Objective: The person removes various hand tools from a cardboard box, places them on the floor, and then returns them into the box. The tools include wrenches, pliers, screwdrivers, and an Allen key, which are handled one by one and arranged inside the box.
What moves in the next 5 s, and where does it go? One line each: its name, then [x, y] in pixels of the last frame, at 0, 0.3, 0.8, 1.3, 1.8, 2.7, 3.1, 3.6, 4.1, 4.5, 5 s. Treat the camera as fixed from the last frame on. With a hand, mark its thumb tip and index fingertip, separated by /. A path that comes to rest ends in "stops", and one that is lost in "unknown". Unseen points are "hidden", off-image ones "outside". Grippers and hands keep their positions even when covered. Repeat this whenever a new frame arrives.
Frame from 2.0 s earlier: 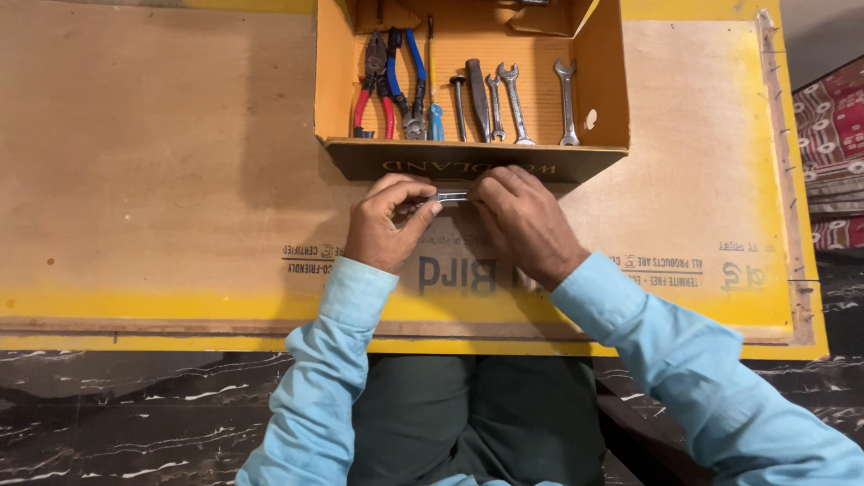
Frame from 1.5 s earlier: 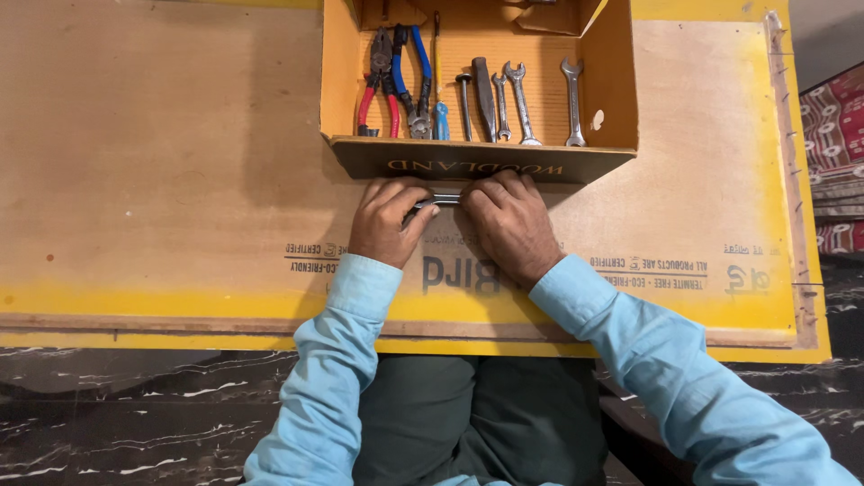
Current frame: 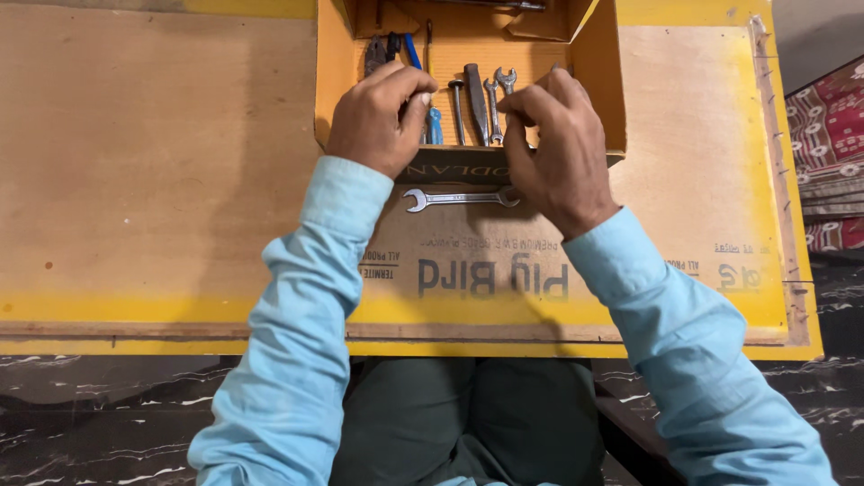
screwdriver with blue handle and yellow shaft: [431, 84] [431, 84] [431, 84] [431, 84] [433, 74] [460, 70] [454, 102] [485, 217] [478, 219] stops
left hand: [424, 95]/[428, 87] [421, 86]/[425, 86] [419, 87]/[421, 90] [422, 86]/[422, 84] [419, 85]/[421, 85] [414, 67]/[410, 52] [356, 77]/[372, 60] [407, 215]/[402, 198] [414, 226]/[412, 219] stops
right hand: [517, 119]/[513, 112] [512, 104]/[506, 95] [475, 105]/[466, 87] [433, 116]/[455, 96] [431, 116]/[457, 100] [472, 61]/[449, 91] [498, 158]/[487, 151] [510, 229]/[509, 210] [510, 228]/[509, 205] stops

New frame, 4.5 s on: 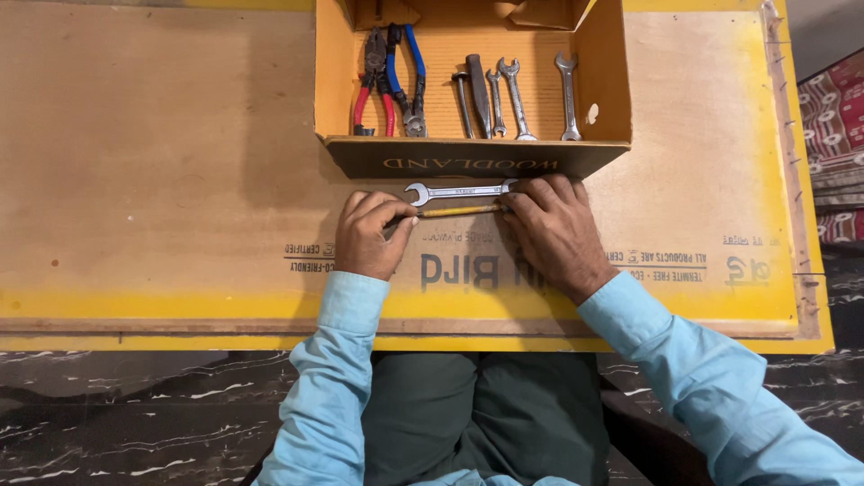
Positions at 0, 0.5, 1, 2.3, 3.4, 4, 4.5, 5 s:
medium silver open-ended wrench: [516, 99] [516, 99] [516, 99] [516, 99] [531, 52] [484, 169] [464, 201] [455, 203]
left hand: [413, 220]/[410, 213] [411, 219]/[407, 210] [426, 183]/[425, 175] [446, 77]/[446, 81] [459, 82]/[458, 64] [467, 174]/[460, 150] [433, 207]/[430, 196] [422, 212]/[419, 202]
right hand: [507, 215]/[510, 195] [507, 217]/[506, 192] [531, 168]/[526, 161] [516, 119]/[538, 95] [521, 54]/[516, 74] [482, 201]/[481, 192] [486, 214]/[487, 197] [478, 209]/[482, 199]

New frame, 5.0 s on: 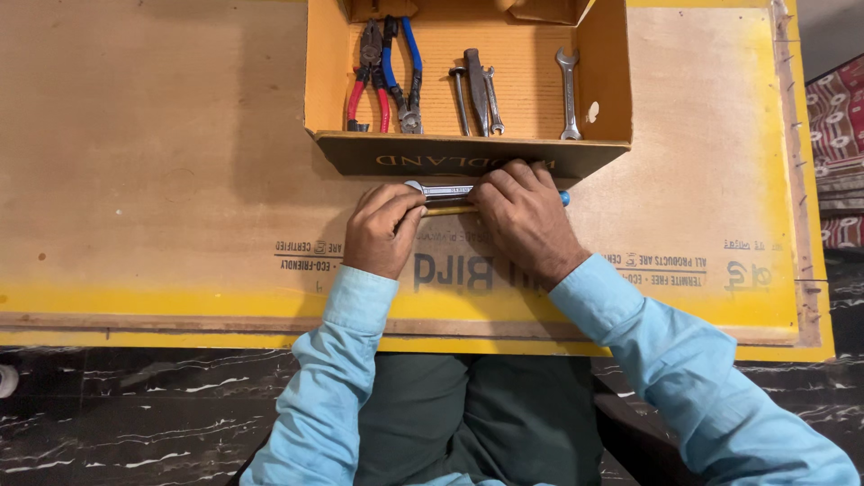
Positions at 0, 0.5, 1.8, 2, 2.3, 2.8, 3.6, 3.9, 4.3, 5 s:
blue-handled pliers: [404, 76] [404, 76] [404, 76] [392, 46] [397, 53] [415, 49] [445, 210] [450, 221] [452, 214] [457, 224]
left hand: [421, 209]/[418, 199] [420, 214]/[421, 203] [392, 84]/[403, 74] [390, 85]/[401, 75] [390, 86]/[401, 80] [401, 81]/[395, 69] [411, 207]/[380, 151] [414, 231]/[398, 182] [411, 237]/[396, 198] [405, 244]/[396, 203]
right hand: [478, 207]/[482, 197] [474, 215]/[479, 205] [402, 100]/[431, 61] [410, 110]/[438, 68] [403, 107]/[440, 72] [445, 45]/[446, 76] [491, 248]/[489, 185] [490, 246]/[480, 194] [485, 231]/[480, 193] [478, 249]/[474, 213]

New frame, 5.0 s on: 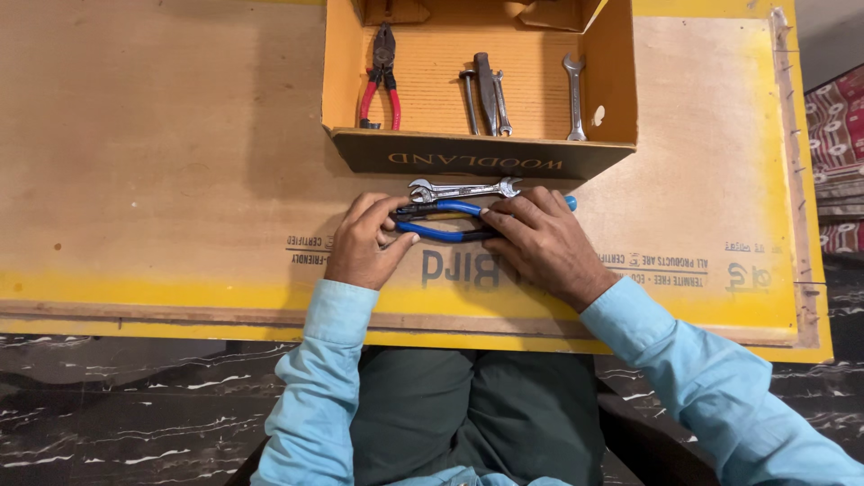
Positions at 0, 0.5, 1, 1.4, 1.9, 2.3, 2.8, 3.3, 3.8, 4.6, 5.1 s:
small silver open-ended wrench: [501, 103] [501, 103] [501, 103] [501, 103] [513, 92] [525, 87] [521, 88] [518, 68] [495, 67] [496, 182] [476, 191]
left hand: [415, 242]/[407, 201] [442, 178]/[438, 156] [453, 49]/[463, 47] [452, 55]/[462, 56] [457, 54]/[463, 56] [455, 55]/[462, 57] [455, 57]/[462, 60] [476, 75]/[464, 48] [486, 63]/[473, 33] [480, 183]/[478, 162] [452, 200]/[459, 187]
right hand: [488, 248]/[486, 212] [521, 138]/[522, 130] [513, 90]/[519, 72] [501, 100]/[519, 99] [519, 111]/[524, 101] [519, 105]/[540, 92] [517, 104]/[537, 97] [524, 61]/[515, 67] [513, 74]/[499, 67] [513, 198]/[510, 178] [502, 203]/[494, 190]

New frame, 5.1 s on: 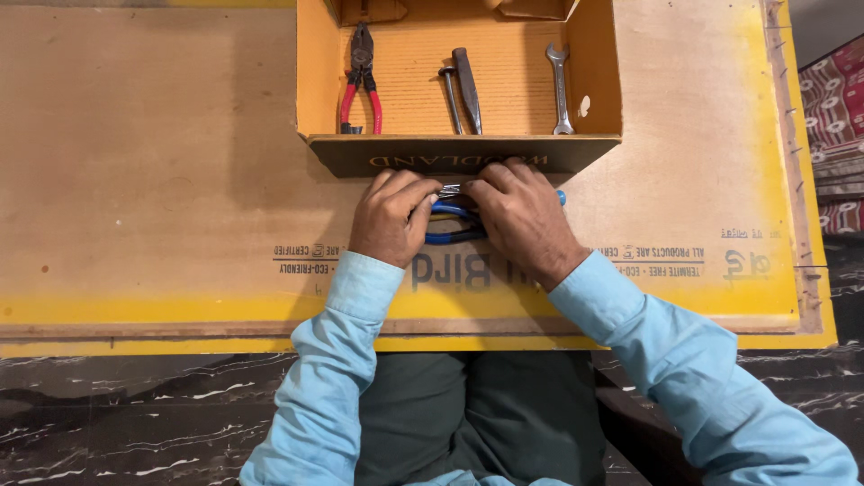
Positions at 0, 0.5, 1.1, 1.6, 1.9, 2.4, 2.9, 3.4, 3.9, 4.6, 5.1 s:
red-handled pliers: [360, 80] [360, 80] [360, 80] hidden hidden hidden [392, 101] [406, 75] [408, 153] [447, 210] [445, 202]
left hand: [430, 199]/[436, 186] [421, 193]/[432, 181] [408, 60]/[423, 48] [365, 55]/[378, 34] [356, 51]/[369, 24] [348, 53]/[360, 23] [363, 45]/[360, 26] [360, 29]/[349, 11] [373, 133]/[354, 83] [407, 214]/[396, 184] [399, 213]/[396, 195]
right hand: [481, 200]/[472, 188] [483, 204]/[477, 192] [488, 77]/[489, 58] [387, 111]/[388, 81] [373, 113]/[371, 89] [381, 114]/[379, 86] [362, 62]/[387, 103] [421, 41]/[406, 83] [458, 196]/[454, 140] [476, 233]/[475, 184] [477, 221]/[473, 196]

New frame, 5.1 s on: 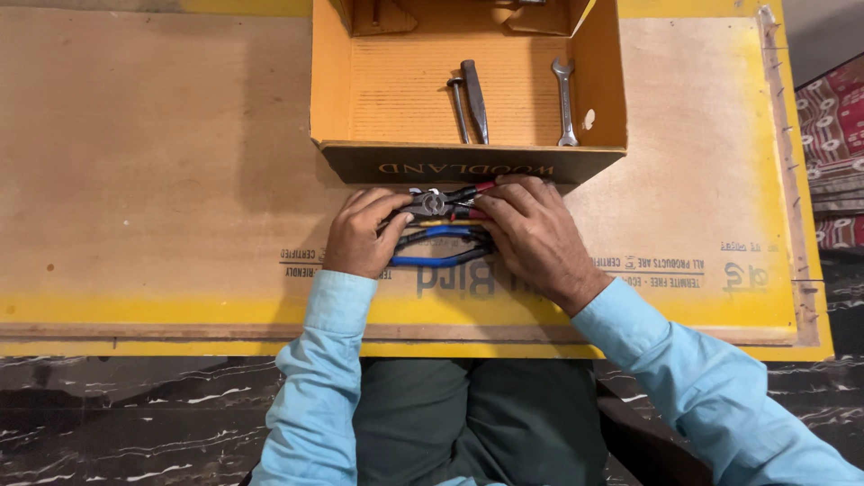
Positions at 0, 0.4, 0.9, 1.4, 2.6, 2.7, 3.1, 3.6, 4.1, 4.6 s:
red-handled pliers: [459, 204] [481, 209] stops
silver open-ended wrench: [564, 103] [564, 103] hidden hidden [524, 122] [526, 120] [525, 94] [517, 85] [493, 156] [471, 209]
left hand: [408, 217]/[405, 199] [408, 193]/[412, 182] [473, 99]/[475, 92] [469, 87]/[463, 90] [467, 94]/[461, 95] [468, 95]/[460, 96] [471, 100]/[464, 95] [477, 101]/[464, 41] [471, 138]/[471, 117] [439, 225]/[438, 191]
right hand: [485, 225]/[482, 200] [499, 204]/[492, 190] [543, 112]/[559, 85] [552, 95]/[554, 89] [529, 140]/[544, 117] [529, 137]/[540, 119] [534, 95]/[539, 103] [519, 67]/[527, 102] [507, 183]/[500, 154] [494, 222]/[491, 202]

